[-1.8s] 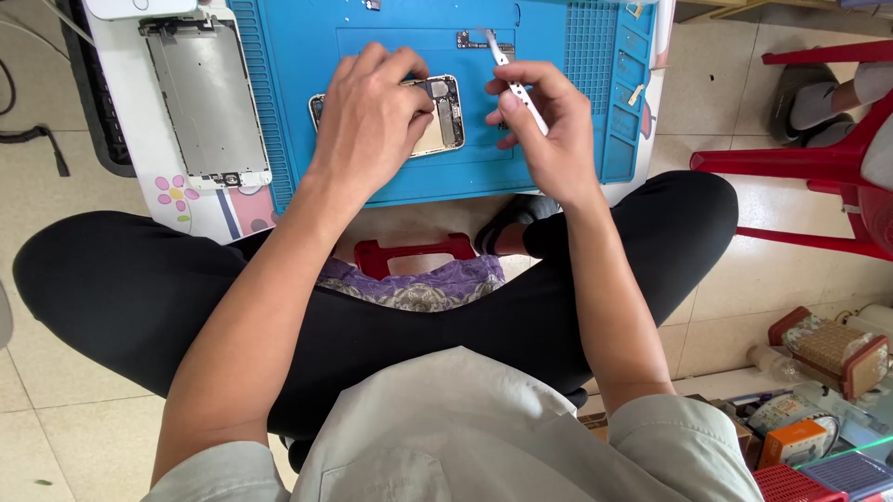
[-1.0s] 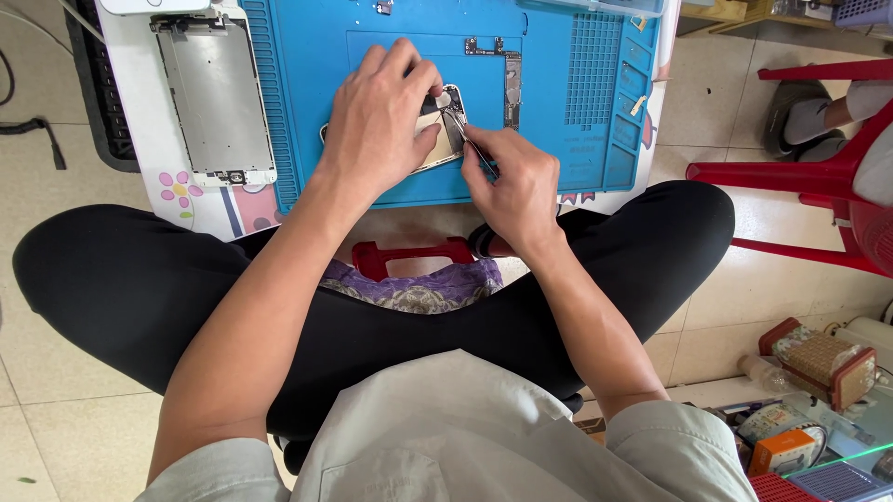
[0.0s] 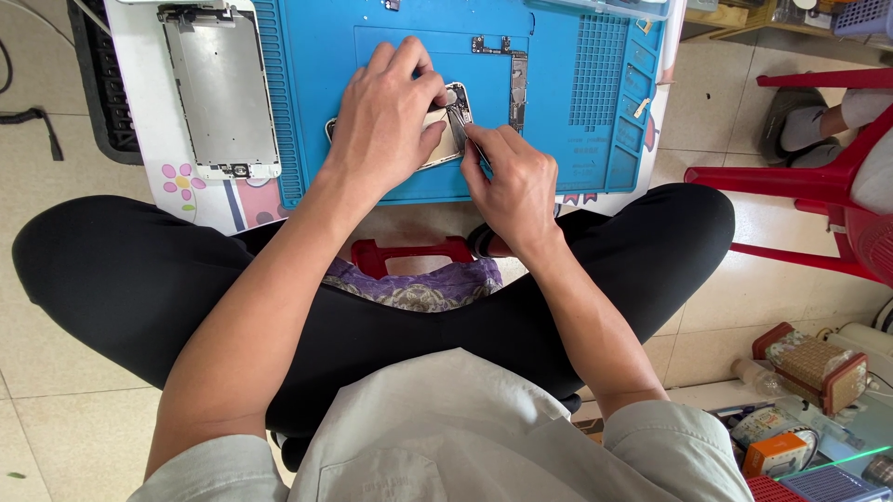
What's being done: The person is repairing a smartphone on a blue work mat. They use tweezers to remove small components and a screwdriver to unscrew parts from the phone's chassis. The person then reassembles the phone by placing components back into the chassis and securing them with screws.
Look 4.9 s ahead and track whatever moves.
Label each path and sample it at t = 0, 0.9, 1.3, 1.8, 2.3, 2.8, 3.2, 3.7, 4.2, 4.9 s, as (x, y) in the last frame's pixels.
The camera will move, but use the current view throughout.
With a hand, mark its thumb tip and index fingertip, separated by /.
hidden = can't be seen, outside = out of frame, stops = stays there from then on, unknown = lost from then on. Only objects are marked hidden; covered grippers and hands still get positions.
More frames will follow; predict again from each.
curved metal tweezers: (472, 144) (481, 136) (526, 117) (564, 120) (524, 135) (524, 137) (523, 136) (518, 143) (514, 131) (510, 116)
left hand: (441, 126)/(436, 101) (453, 109)/(448, 101) (462, 88)/(455, 87) (469, 104)/(464, 100) (468, 105)/(461, 99) (467, 101)/(461, 98) (467, 102)/(459, 98) (465, 103)/(457, 102) (461, 108)/(455, 99) (447, 111)/(442, 87)
right hand: (472, 141)/(467, 129) (480, 138)/(475, 128) (534, 120)/(519, 112) (536, 112)/(527, 101) (499, 125)/(494, 118) (496, 126)/(490, 121) (493, 125)/(491, 116) (489, 130)/(484, 122) (488, 124)/(482, 116) (485, 111)/(481, 107)

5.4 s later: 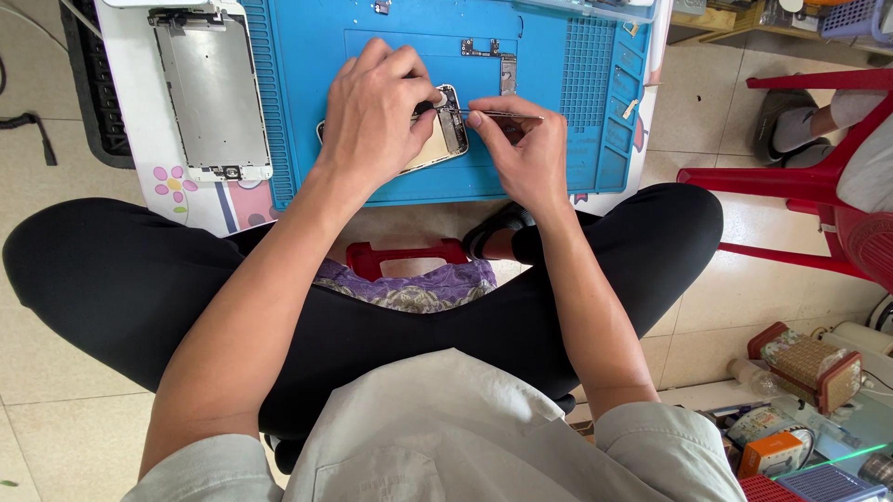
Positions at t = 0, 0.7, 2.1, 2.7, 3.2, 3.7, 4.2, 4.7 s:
curved metal tweezers: (497, 116) (498, 114) (479, 144) (483, 144) (482, 143) (478, 147) (487, 140) (509, 127)
right hand: (474, 111)/(467, 109) (474, 111)/(468, 107) (463, 130)/(451, 129) (468, 133)/(451, 132) (469, 133)/(451, 129) (466, 136)/(449, 128) (471, 134)/(455, 126) (486, 122)/(470, 115)

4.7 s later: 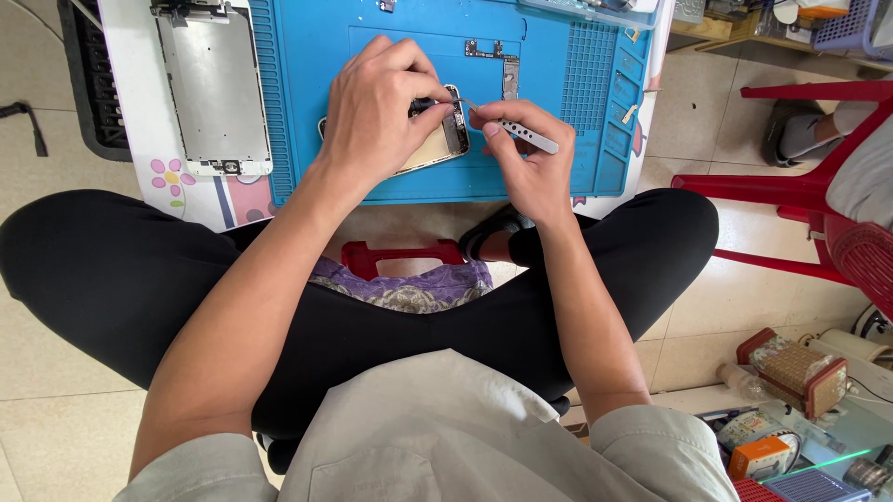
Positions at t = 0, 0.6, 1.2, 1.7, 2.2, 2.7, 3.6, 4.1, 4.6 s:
curved metal tweezers: (513, 128) (547, 113) (528, 133) (520, 136) (519, 123) (508, 107) (501, 110) (521, 103) (475, 126)
left hand: (454, 107)/(447, 95) (469, 91)/(461, 92) (468, 94)/(461, 93) (464, 96)/(459, 95) (465, 99)/(458, 93) (438, 99)/(437, 83) (428, 103)/(440, 96) (409, 101)/(437, 79) (412, 98)/(423, 56)
right hand: (491, 122)/(475, 115) (523, 105)/(518, 95) (500, 118)/(494, 113) (492, 126)/(487, 118) (493, 116)/(489, 106) (483, 105)/(473, 108) (477, 108)/(469, 108) (499, 98)/(490, 93) (470, 129)/(466, 102)

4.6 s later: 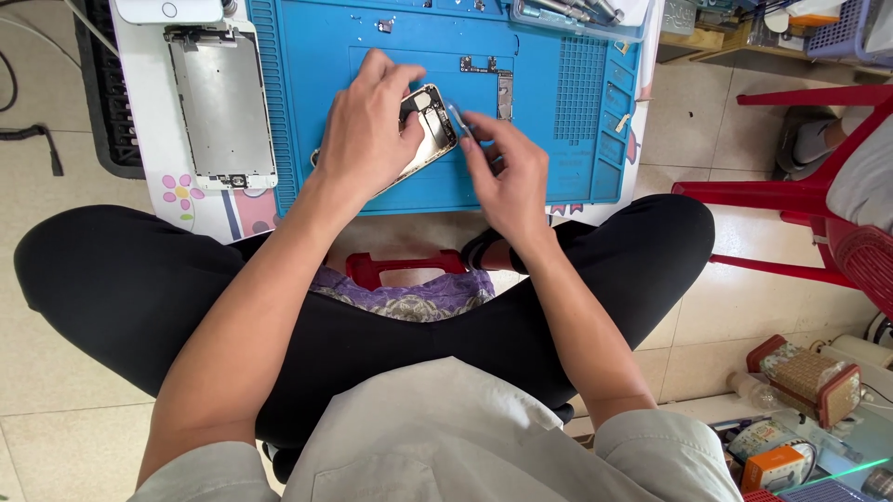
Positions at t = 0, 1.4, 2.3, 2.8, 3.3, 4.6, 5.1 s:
left hand: (411, 111)/(421, 71) (417, 111)/(426, 74) (418, 110)/(425, 72) (417, 111)/(426, 75) (419, 110)/(427, 76) (419, 115)/(429, 93) (423, 112)/(424, 112)

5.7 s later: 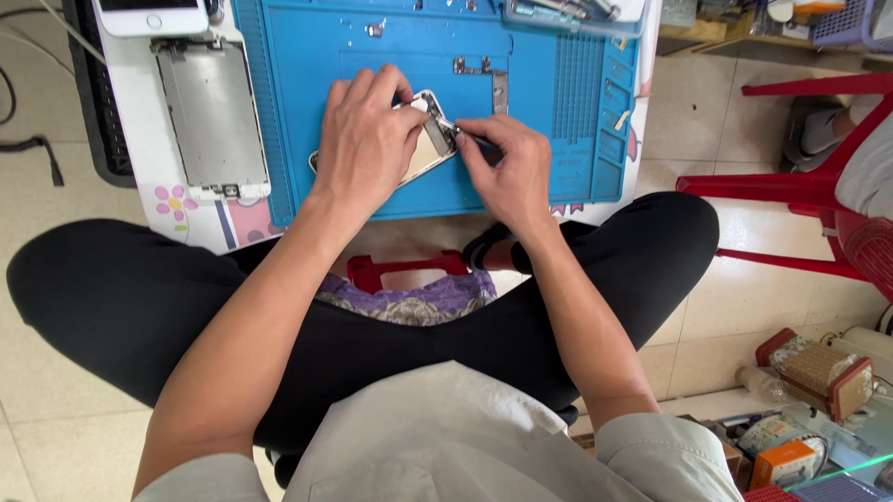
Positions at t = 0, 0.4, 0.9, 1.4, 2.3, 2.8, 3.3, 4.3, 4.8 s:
curved metal tweezers: (470, 137) (469, 136) (486, 132) (580, 122) (573, 142) stops
silver precision screwdriver: hidden hidden hidden hidden outside outside (504, 100) (488, 107) (485, 106)
left hand: (421, 119)/(422, 117) (423, 124)/(424, 122) (418, 121)/(422, 123) (423, 136)/(421, 127) (451, 175)/(429, 119) (431, 176)/(436, 121) stops
right hand: (462, 134)/(454, 125) (462, 136)/(455, 126) (478, 132)/(471, 120) (580, 128)/(583, 119) outside outside (494, 102)/(502, 95) (469, 110)/(469, 106) (467, 111)/(467, 105)

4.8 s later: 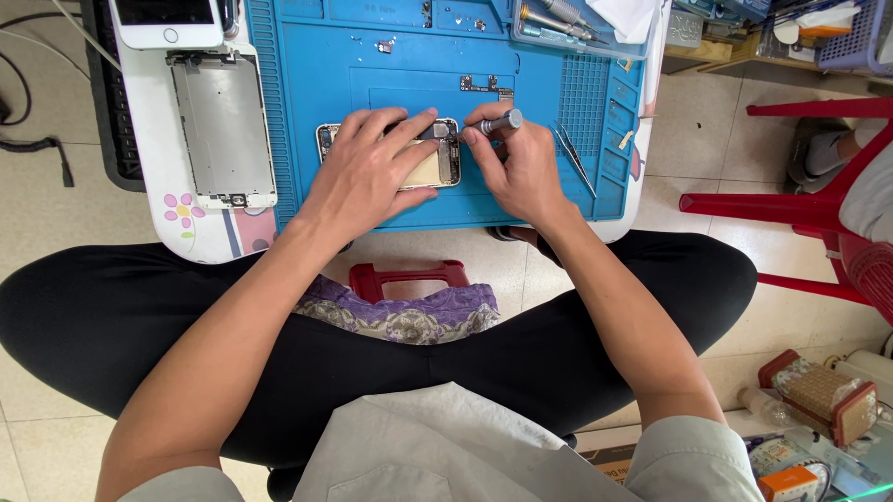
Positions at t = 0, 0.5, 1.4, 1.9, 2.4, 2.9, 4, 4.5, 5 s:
silver precision screwdriver: (490, 124) (492, 124) (497, 122) (497, 123) (492, 128) (513, 133) (504, 140) stops
small gray rectangular phone component: (444, 163) (444, 163) (444, 163) (444, 163) (415, 159) (403, 165) stops
left hand: (432, 190)/(432, 148) (430, 189)/(433, 150) (434, 191)/(434, 142) (434, 169)/(436, 136) (442, 159)/(437, 146) (452, 153)/(440, 152) (444, 153)/(443, 154) stops
right hand: (472, 129)/(472, 122) (474, 129)/(471, 124) (476, 129)/(476, 122) (477, 129)/(473, 125) (469, 133)/(466, 128) (502, 133)/(501, 128) (487, 144)/(483, 138) stops

